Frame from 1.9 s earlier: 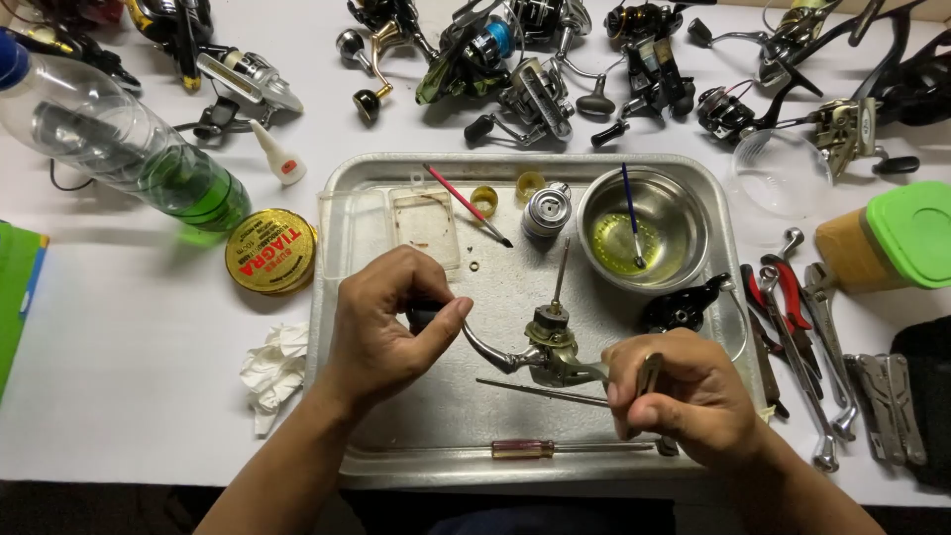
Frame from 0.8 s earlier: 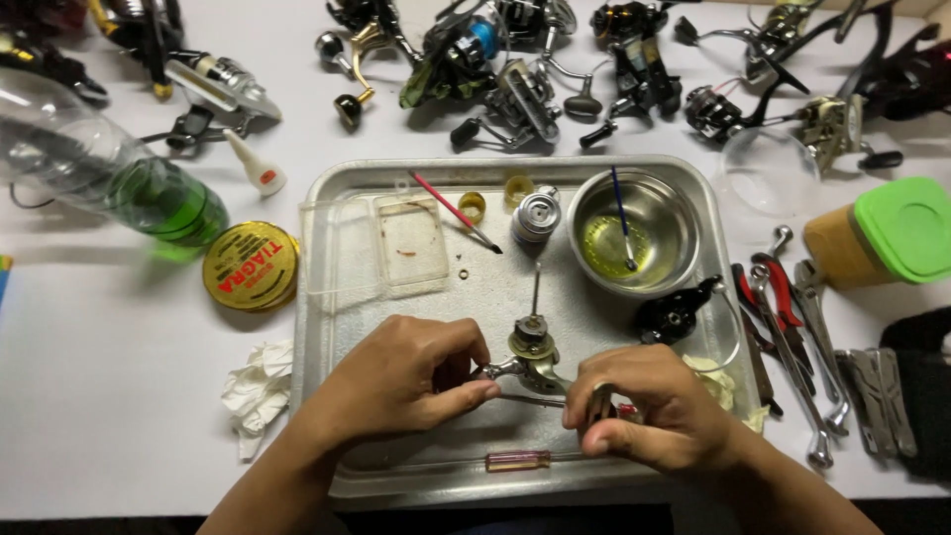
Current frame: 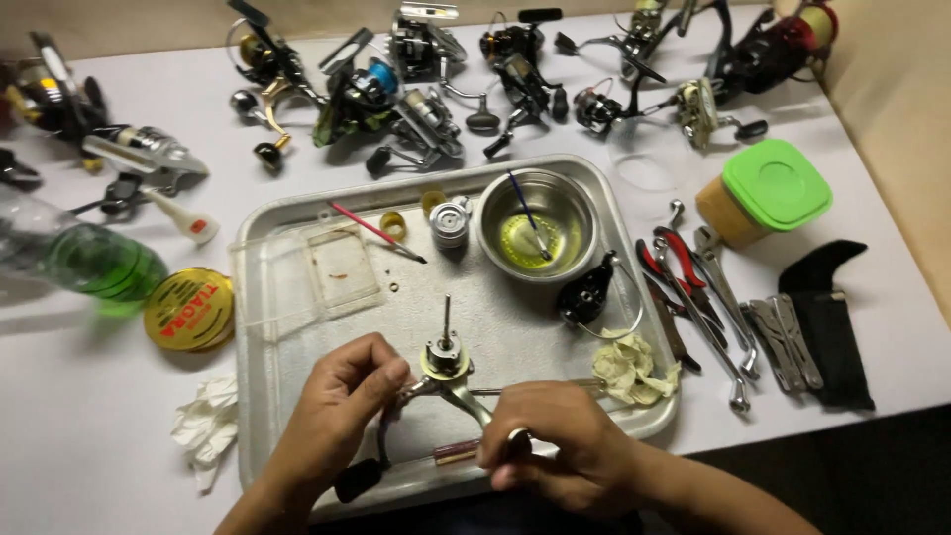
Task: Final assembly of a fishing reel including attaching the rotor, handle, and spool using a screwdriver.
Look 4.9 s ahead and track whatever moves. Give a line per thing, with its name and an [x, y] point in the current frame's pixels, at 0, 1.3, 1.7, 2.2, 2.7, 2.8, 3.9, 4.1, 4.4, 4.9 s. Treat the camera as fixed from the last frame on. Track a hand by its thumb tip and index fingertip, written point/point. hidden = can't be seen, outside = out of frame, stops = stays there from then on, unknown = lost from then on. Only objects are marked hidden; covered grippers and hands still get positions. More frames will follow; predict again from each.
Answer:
silver fishing reel body with crank handle: [447, 379] [348, 382] [347, 389] [344, 387] [336, 385] [335, 384] [319, 383] stops
long screwdriver with red and clear handle: [550, 386] [548, 378] [554, 378] [529, 389] [510, 391] [511, 391] [514, 389] stops
left hand: [404, 364]/[390, 393] [328, 366]/[338, 351] [334, 377]/[336, 360] [323, 381]/[327, 362] [316, 387]/[322, 361] [314, 386]/[321, 359] [295, 384]/[302, 359] stops
right hand: [490, 478]/[487, 464] [567, 406]/[562, 371] [568, 405]/[560, 379] [543, 388]/[546, 385] stops

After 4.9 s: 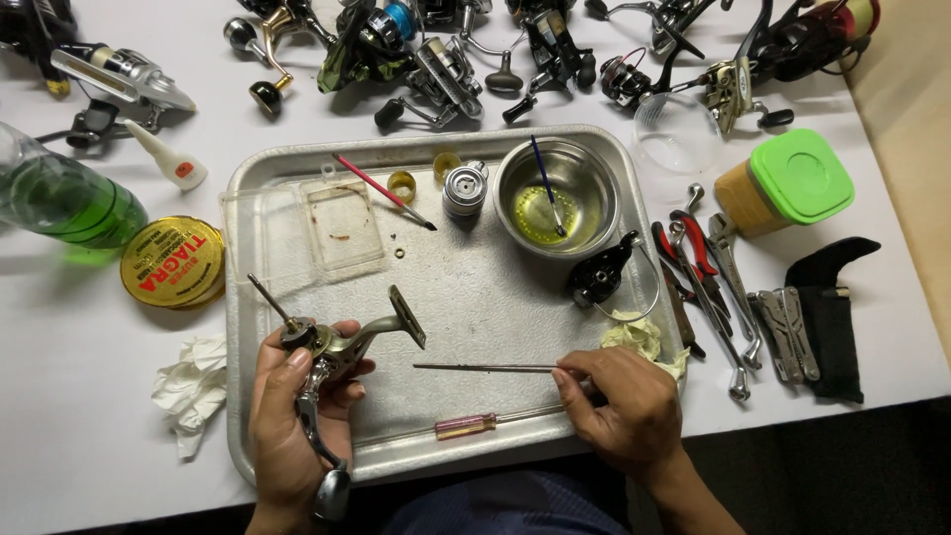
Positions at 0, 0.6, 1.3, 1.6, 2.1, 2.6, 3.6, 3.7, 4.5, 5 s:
silver fishing reel body with crank handle: [331, 354] [337, 354] [335, 351] [334, 354] [357, 355] stops
left hand: [306, 354]/[308, 330] [309, 351]/[314, 327] [311, 351]/[315, 324] [317, 349]/[319, 326] [342, 344]/[338, 326] [344, 349]/[343, 331] stops

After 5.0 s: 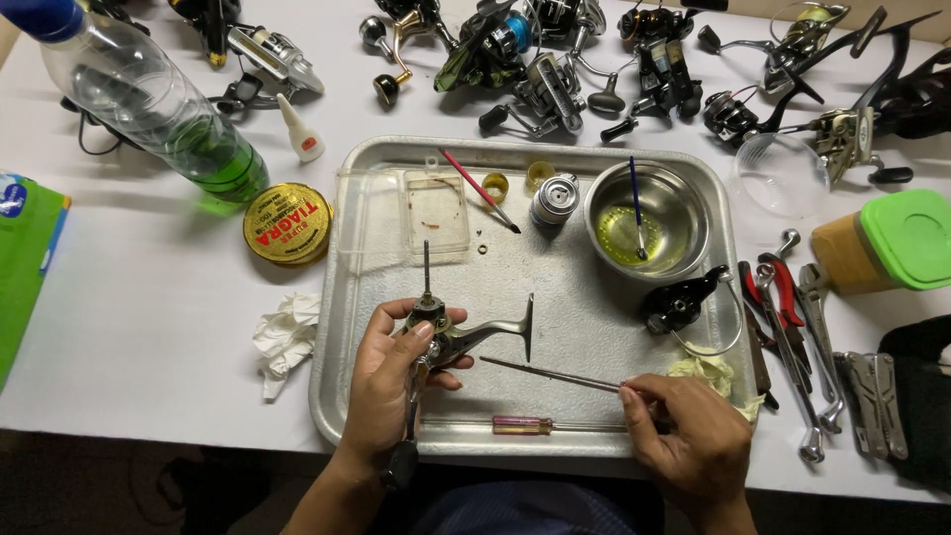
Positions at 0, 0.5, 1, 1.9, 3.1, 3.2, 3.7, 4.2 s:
silver fishing reel body with crank handle: [440, 339] [439, 339] [440, 338] [439, 338] [443, 339] [443, 339] [435, 337] [410, 326]
left hand: [427, 326]/[427, 310] [429, 327]/[431, 311] [429, 327]/[424, 313] [428, 327]/[425, 311] [432, 328]/[425, 314] [431, 328]/[424, 312] [419, 324]/[424, 311] [385, 314]/[385, 304]
right hand: [628, 389]/[629, 384] [627, 389]/[630, 384] [629, 388]/[629, 385] [627, 386]/[629, 384] [625, 393]/[626, 386] [623, 393]/[623, 388] [617, 395]/[620, 388] [708, 335]/[744, 304]

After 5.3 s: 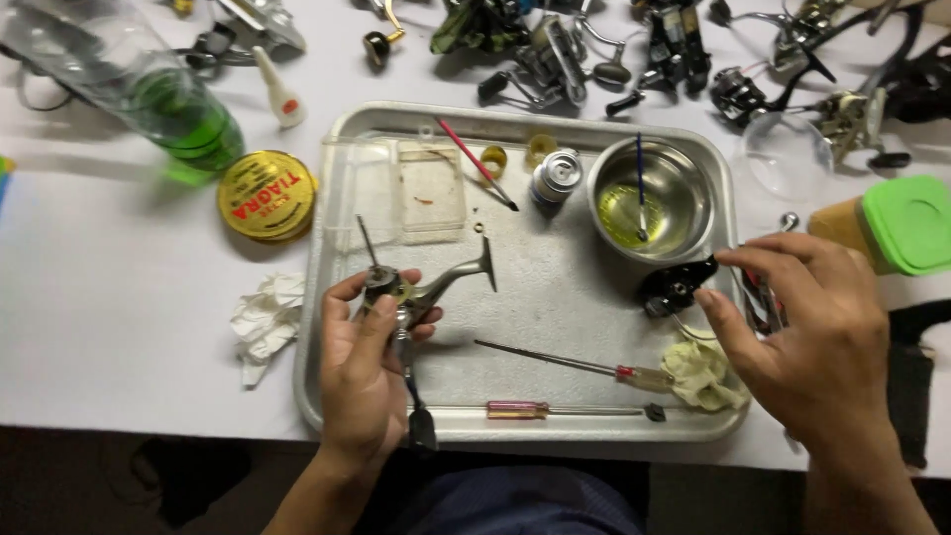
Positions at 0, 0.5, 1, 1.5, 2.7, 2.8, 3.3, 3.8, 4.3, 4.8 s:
silver fishing reel body with crank handle: [401, 305] [396, 306] [451, 313] [530, 252] [513, 274] [525, 272] [517, 288] [517, 278] [508, 267] [511, 247]
black reel rotor with wire bail: [673, 287] [673, 287] [719, 302] [731, 218] [610, 283] [600, 286] [575, 299] [567, 291] [554, 269] [548, 237]
left hand: [388, 301]/[372, 281] [372, 298]/[371, 285] [434, 310]/[435, 280] [537, 249]/[552, 215] [529, 291]/[546, 253] [533, 295]/[551, 255] [533, 313]/[543, 276] [532, 304]/[541, 259] [532, 292]/[536, 230] [524, 256]/[518, 201]
right hand: [707, 286]/[727, 255] [647, 309]/[722, 244] [704, 379]/[821, 266] [773, 351]/outside [646, 370]/[714, 217] [642, 376]/[697, 221] [623, 374]/[643, 238] [613, 362]/[627, 200] [590, 354]/[615, 187] [646, 249]/[624, 182]

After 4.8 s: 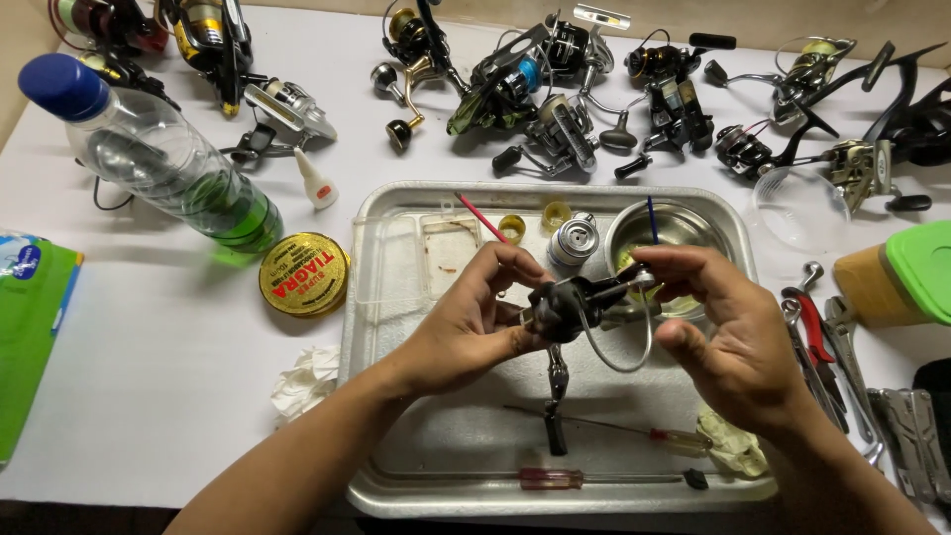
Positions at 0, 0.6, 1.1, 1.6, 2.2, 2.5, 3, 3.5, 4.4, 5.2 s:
silver fishing reel body with crank handle: [535, 324] [512, 288] [405, 221] [401, 243] [455, 286] [456, 291] [456, 301] [500, 363] [498, 398] [501, 403]
black reel rotor with wire bail: [569, 308] [519, 244] [381, 175] [380, 194] [454, 237] [458, 238] [467, 243] [534, 323] [546, 371] [547, 375]
small brass rotor nut: [501, 294] [501, 294] [501, 294] hidden hidden hidden hidden [644, 307] [576, 358] hidden
left hand: [548, 332]/[539, 281] [507, 287]/[506, 212] [377, 193]/[392, 161] [390, 196]/[397, 178] [472, 255]/[468, 225] [467, 255]/[470, 237] [458, 263]/[472, 244] [521, 333]/[516, 324] [529, 375]/[524, 369] [529, 380]/[521, 369]
right hand: [666, 328]/[639, 256] [696, 320]/[676, 284] [571, 304]/[567, 296] [514, 305]/[521, 304] [535, 313]/[538, 327] [529, 317]/[534, 324] [536, 351]/[557, 345] [660, 322]/[650, 312] [583, 362]/[582, 361] [564, 368]/[562, 357]

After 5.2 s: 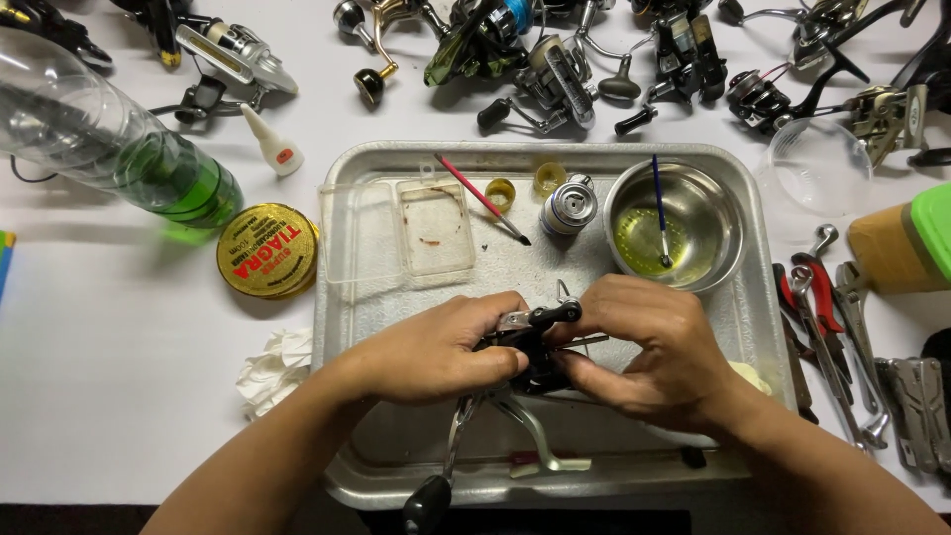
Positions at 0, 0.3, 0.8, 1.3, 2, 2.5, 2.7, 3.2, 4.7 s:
right hand: [556, 350]/[554, 338] [552, 353]/[555, 344] [549, 350]/[552, 338] [548, 347]/[554, 336] [554, 349]/[559, 338] [560, 343]/[566, 341] [555, 346]/[563, 341] [553, 346]/[555, 335] [560, 349]/[574, 333]

